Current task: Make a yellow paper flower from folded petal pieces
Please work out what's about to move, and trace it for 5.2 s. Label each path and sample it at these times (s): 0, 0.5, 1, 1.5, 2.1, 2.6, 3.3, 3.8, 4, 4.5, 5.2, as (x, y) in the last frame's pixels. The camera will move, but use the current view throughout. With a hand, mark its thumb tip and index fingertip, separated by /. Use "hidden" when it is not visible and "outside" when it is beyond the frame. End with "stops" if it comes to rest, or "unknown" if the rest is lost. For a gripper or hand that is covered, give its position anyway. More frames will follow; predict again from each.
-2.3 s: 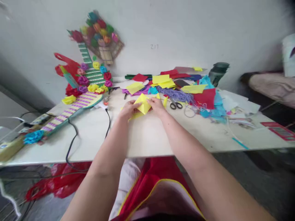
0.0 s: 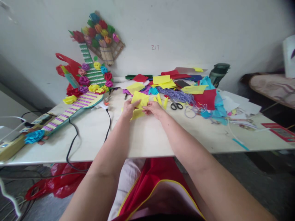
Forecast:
left hand: (141, 101)/(140, 100) (140, 101)/(140, 100) (142, 102)/(141, 100) (142, 102)/(140, 99) (140, 104)/(140, 102) (141, 106)/(141, 102) (141, 108)/(143, 104) (141, 103)/(143, 104) (143, 108)/(144, 106) (141, 103)/(141, 103) (142, 102)/(143, 102)
right hand: (141, 107)/(144, 106) (142, 106)/(146, 107) (141, 105)/(147, 107) (142, 104)/(146, 107) (146, 106)/(140, 104) (145, 109)/(139, 108) (141, 108)/(141, 109) (142, 108)/(143, 110) (142, 108)/(143, 109) (146, 101)/(144, 101) (144, 102)/(148, 105)

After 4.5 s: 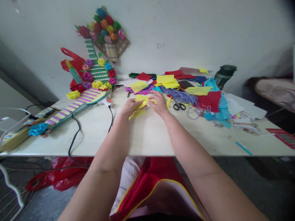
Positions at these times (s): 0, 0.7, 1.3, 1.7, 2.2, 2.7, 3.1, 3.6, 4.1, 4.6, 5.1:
left hand: (144, 102)/(144, 102) (145, 101)/(146, 100) (146, 102)/(147, 103) (149, 105)/(149, 105) (148, 106)/(145, 105) (147, 102)/(144, 103) (147, 102)/(145, 105) (150, 105)/(150, 107) (153, 107)/(152, 110) (142, 96)/(143, 101) (146, 105)/(143, 104)
right hand: (149, 100)/(147, 100) (147, 100)/(151, 104) (150, 98)/(151, 99) (147, 106)/(151, 106) (147, 104)/(150, 104) (149, 99)/(151, 101) (149, 99)/(151, 100) (148, 98)/(150, 100) (148, 98)/(150, 100) (147, 100)/(150, 102) (146, 104)/(150, 104)

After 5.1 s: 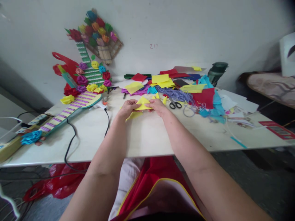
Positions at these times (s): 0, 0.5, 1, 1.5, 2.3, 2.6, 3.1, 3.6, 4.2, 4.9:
left hand: (142, 106)/(139, 105) (140, 105)/(139, 102) (139, 105)/(139, 103) (137, 104)/(139, 102) (142, 105)/(140, 106) (143, 105)/(141, 106) (140, 100)/(141, 106) (143, 105)/(140, 109) stops
right hand: (142, 104)/(145, 104) (143, 104)/(143, 102) (146, 105)/(143, 102) (143, 101)/(144, 103) (145, 97)/(144, 102) (141, 103)/(145, 106) (142, 104)/(147, 107) (142, 103)/(146, 107) (143, 105)/(144, 104) (147, 100)/(143, 102)

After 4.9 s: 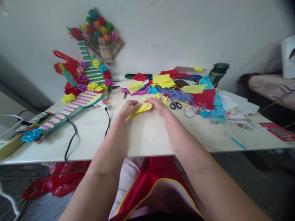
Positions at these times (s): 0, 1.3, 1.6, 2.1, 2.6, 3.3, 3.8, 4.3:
left hand: (143, 105)/(140, 108) (143, 104)/(141, 107) (142, 104)/(143, 107) (139, 106)/(142, 104) stops
right hand: (147, 100)/(143, 102) (143, 106)/(142, 105) (143, 106)/(142, 106) (143, 104)/(143, 103) (143, 104)/(143, 102) (147, 103)/(144, 103) (148, 97)/(146, 100) (143, 102)/(147, 106)

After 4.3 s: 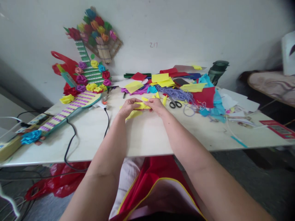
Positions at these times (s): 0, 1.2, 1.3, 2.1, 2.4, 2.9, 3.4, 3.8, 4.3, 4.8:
left hand: (141, 106)/(142, 103) (143, 105)/(140, 106) (143, 105)/(140, 105) (143, 105)/(140, 104) (142, 104)/(140, 103) (140, 104)/(140, 102) (138, 103)/(140, 100) (135, 102)/(139, 101) (137, 104)/(140, 100) (142, 106)/(140, 108)
right hand: (142, 102)/(146, 105) (142, 103)/(146, 106) (142, 103)/(145, 105) (143, 106)/(144, 102) (143, 104)/(145, 103) (145, 103)/(144, 100) (147, 102)/(144, 100) (149, 99)/(146, 100) (144, 102)/(144, 100) (144, 105)/(143, 103)

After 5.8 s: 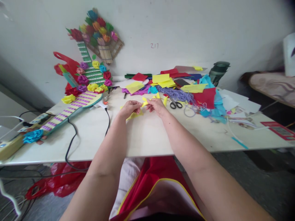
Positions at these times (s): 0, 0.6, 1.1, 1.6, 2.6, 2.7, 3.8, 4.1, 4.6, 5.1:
yellow paper sheet: (144, 104) (144, 104) (144, 105) (143, 105) (144, 108) (144, 108) (137, 102) stops
left hand: (143, 105)/(141, 108) (143, 104)/(140, 107) (143, 105)/(139, 110) (140, 98)/(138, 105) (145, 106)/(140, 111) (145, 106)/(140, 110) (142, 103)/(138, 108) (142, 103)/(137, 109) (141, 101)/(136, 106) (142, 101)/(137, 106)
right hand: (145, 99)/(147, 104) (148, 94)/(147, 102) (146, 100)/(149, 103) (147, 100)/(149, 104) (145, 103)/(146, 106) (144, 103)/(146, 107) (141, 105)/(142, 109) stops

